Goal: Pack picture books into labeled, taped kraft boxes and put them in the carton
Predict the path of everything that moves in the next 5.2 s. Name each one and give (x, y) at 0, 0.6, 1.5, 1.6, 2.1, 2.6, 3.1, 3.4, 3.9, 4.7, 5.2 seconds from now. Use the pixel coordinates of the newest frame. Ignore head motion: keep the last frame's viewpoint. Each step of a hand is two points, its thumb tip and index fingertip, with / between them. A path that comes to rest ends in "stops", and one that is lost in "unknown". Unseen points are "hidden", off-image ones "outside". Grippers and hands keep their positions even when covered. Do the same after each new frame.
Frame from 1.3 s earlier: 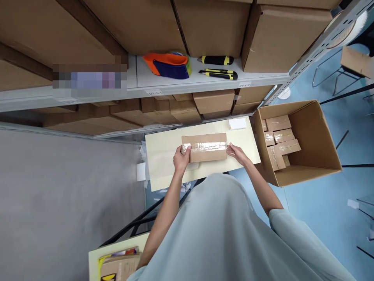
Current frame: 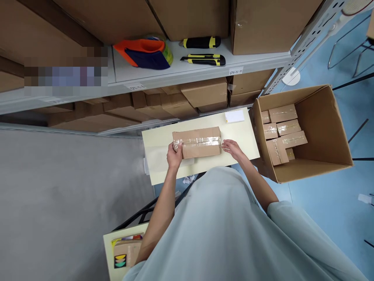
taped kraft box with white label: (197, 143) (197, 142) (199, 142) (197, 143) (199, 139) (200, 145) (207, 140) (263, 131) (324, 151) (301, 150) (303, 149)
right hand: (222, 140)/(224, 142) (213, 145)/(218, 135) (210, 136)/(212, 135) (210, 137)/(212, 135) (216, 144)/(219, 146) (219, 150)/(218, 150) (230, 158)/(233, 145) (293, 152)/(295, 141) (349, 153)/(349, 152) (313, 145)/(316, 145) (309, 149)/(311, 146)

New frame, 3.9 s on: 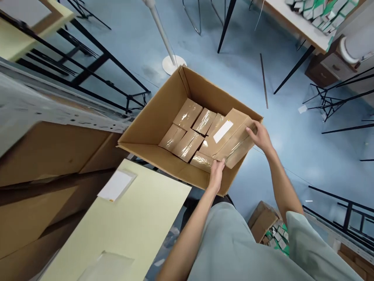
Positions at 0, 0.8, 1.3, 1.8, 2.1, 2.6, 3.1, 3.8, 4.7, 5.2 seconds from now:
right hand: (246, 128)/(248, 120) (233, 122)/(237, 119) (233, 128)/(234, 123) (232, 137)/(233, 129) (230, 140)/(234, 130) (225, 147)/(226, 138) (170, 258)/(162, 235) outside outside outside

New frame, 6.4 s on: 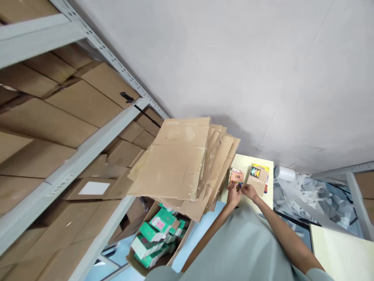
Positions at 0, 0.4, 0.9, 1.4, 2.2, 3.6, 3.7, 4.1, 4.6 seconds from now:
small pink picture book: (236, 181) (254, 189) (311, 233) outside outside outside outside outside outside
left hand: (239, 190)/(240, 184) (246, 188)/(245, 183) (305, 225)/(304, 222) outside outside outside outside outside outside
right hand: (239, 188)/(242, 191) (259, 194)/(260, 199) (328, 256)/(319, 256) outside outside outside outside outside outside

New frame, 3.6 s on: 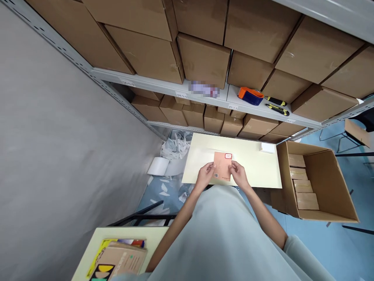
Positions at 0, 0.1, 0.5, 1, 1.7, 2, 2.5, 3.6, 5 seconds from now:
right hand: (229, 166)/(225, 163) (230, 164)/(226, 162) (232, 161)/(229, 159) (228, 164)/(227, 160) (234, 165)/(228, 163) (233, 163)/(228, 162) (235, 165)/(234, 166) (235, 164)/(234, 163) (225, 159)/(225, 159)

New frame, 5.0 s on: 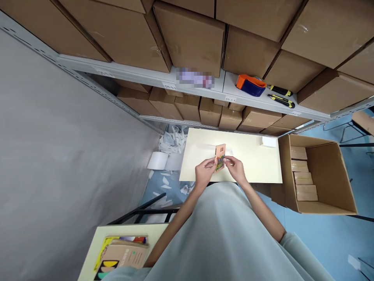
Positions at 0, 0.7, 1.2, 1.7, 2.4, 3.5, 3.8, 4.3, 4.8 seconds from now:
small pink picture book: (220, 157) (212, 154) (196, 139) stops
translucent wrapping sheet: (210, 151) (210, 151) (210, 151) (207, 156) (209, 158) (236, 163) (243, 163) (241, 162) (245, 162)
left hand: (217, 162)/(217, 160) (204, 154)/(204, 155) (189, 142)/(190, 141) (184, 159)/(183, 157) (181, 162)/(182, 163) (226, 166)/(225, 165) (233, 169)/(231, 166) (237, 176)/(234, 171) (236, 176)/(234, 171)
right hand: (223, 159)/(223, 159) (215, 152)/(217, 151) (200, 142)/(202, 139) (231, 152)/(233, 153) (233, 157)/(233, 160) (268, 162)/(269, 165) (267, 157)/(268, 160) (266, 149)/(265, 153) (270, 149)/(270, 152)

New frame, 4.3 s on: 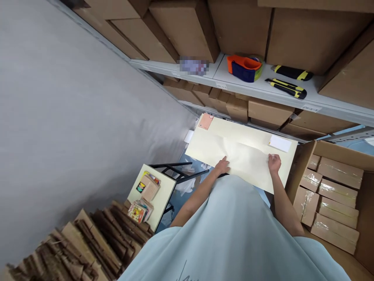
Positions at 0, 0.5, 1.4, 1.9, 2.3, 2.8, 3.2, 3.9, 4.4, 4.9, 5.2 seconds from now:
small pink picture book: (205, 121) (205, 121) (204, 122) (201, 123) (210, 130) (244, 163) (256, 164) (258, 163) (259, 163) (259, 161) (251, 156)
left hand: (229, 169)/(230, 164) (228, 169)/(229, 163) (198, 128)/(199, 123) (198, 124)/(198, 125) (206, 129)/(207, 132) (236, 162)/(238, 161) (248, 163)/(250, 163) (249, 163)/(251, 161) (253, 168)/(256, 164) (257, 167)/(260, 163) (250, 158)/(250, 159)
right hand: (270, 152)/(270, 156) (276, 154)/(277, 157) (203, 132)/(207, 128) (199, 130)/(202, 127) (207, 128)/(212, 129) (245, 162)/(245, 162) (260, 166)/(262, 165) (268, 169)/(268, 169) (269, 167)/(268, 167) (261, 164)/(262, 165) (248, 160)/(248, 160)

